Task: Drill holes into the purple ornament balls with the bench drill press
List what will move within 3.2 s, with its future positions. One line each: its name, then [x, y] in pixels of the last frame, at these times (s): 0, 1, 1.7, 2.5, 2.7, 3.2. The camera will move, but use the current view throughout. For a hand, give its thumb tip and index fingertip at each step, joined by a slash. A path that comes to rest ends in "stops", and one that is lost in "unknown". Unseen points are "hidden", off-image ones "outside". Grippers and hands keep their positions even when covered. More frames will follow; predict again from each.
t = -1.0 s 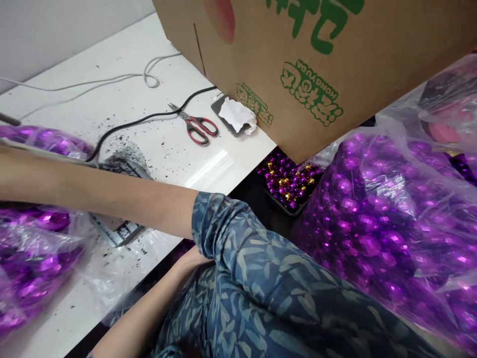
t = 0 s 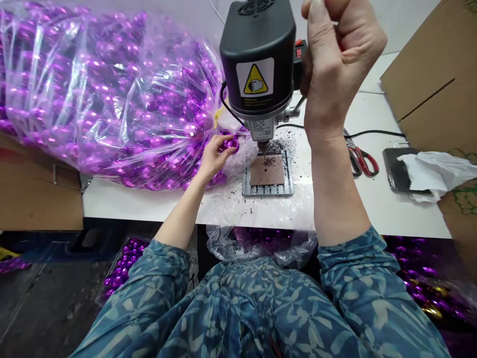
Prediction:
drill press feed lever: [300, 103] [299, 102] [300, 102] [300, 102] [296, 110] [288, 119]
purple ornament ball: [231, 145] [250, 169] [262, 161] [266, 165] stops
left hand: [235, 149]/[235, 139] [243, 161]/[246, 165] [262, 162]/[254, 156] [271, 175]/[263, 158] stops
right hand: [305, 0]/[292, 20] outside/[344, 56] [312, 9]/[343, 53] [318, 8]/[337, 49] [337, 36]/[310, 59] [319, 100]/[312, 88]

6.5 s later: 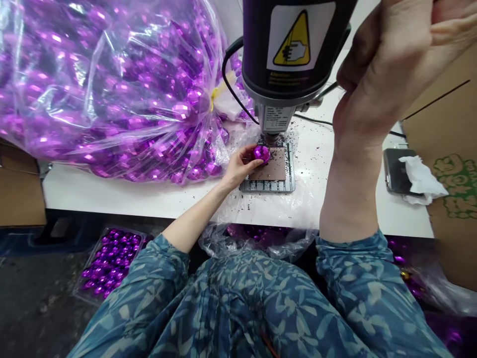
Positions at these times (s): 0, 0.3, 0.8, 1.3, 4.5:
left hand: [263, 160]/[258, 147] [270, 169]/[266, 150] [272, 170]/[267, 150] [273, 170]/[266, 150] [265, 166]/[259, 151]

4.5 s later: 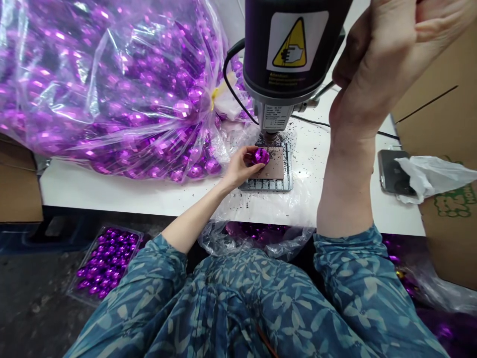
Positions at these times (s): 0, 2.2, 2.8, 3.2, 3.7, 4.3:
drill press feed lever: hidden hidden [316, 113] [322, 95] [323, 87] [326, 76]
left hand: [264, 165]/[258, 150] [272, 168]/[265, 151] [273, 168]/[263, 152] [272, 167]/[263, 152] [259, 252]/[268, 241] [248, 125]/[253, 115]

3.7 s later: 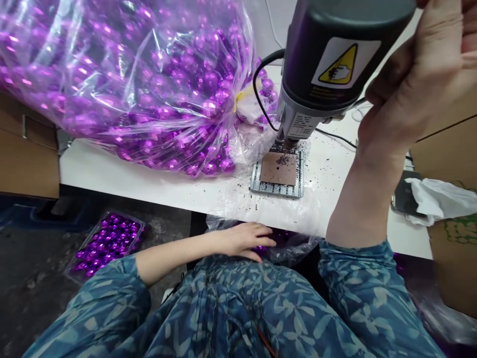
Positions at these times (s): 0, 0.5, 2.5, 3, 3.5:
drill press feed lever: [358, 105] [364, 96] hidden [355, 111] [349, 122]
left hand: [264, 255]/[275, 246] [264, 130]/[270, 121] [282, 174]/[280, 157] stops

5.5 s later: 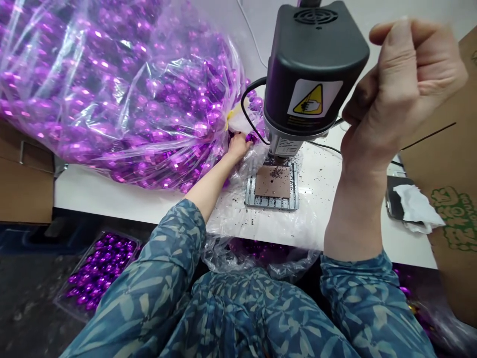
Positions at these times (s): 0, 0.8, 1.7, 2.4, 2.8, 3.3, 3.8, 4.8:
drill press feed lever: [338, 121] [333, 123] hidden [327, 146] [326, 146] [326, 143] [336, 124] [336, 121]
purple ornament ball: [250, 138] [261, 173] [273, 177] [274, 177] [273, 177] [273, 176] [268, 181] [255, 196]
left hand: [251, 143]/[250, 138] [263, 171]/[258, 167] [276, 187]/[270, 170] [276, 187]/[270, 169] [276, 187]/[269, 170] [276, 186]/[271, 169] [272, 190]/[264, 175] [261, 209]/[248, 192]

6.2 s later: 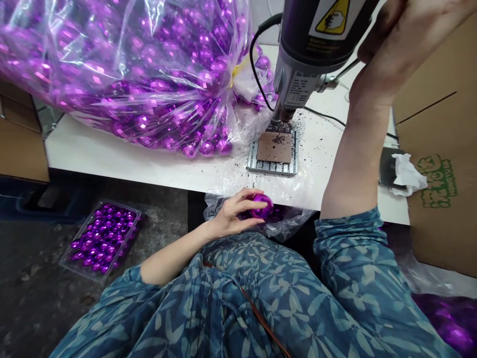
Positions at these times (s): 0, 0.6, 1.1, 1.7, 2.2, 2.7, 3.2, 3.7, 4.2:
drill press feed lever: [347, 69] [353, 64] [357, 58] [353, 66] [350, 71] [354, 71] [350, 73] [348, 74] [343, 83]
purple ornament ball: hidden hidden [262, 102] [253, 140] [263, 141] [272, 140] [276, 146] stops
left hand: [262, 224]/[265, 209] [240, 134]/[251, 135] [265, 109]/[269, 102] [260, 140]/[258, 129] [266, 139]/[264, 139] [276, 147]/[270, 133] [279, 154]/[276, 137] stops
right hand: outside outside outside outside outside outside outside [431, 9]/[386, 24] [392, 73]/[370, 68]

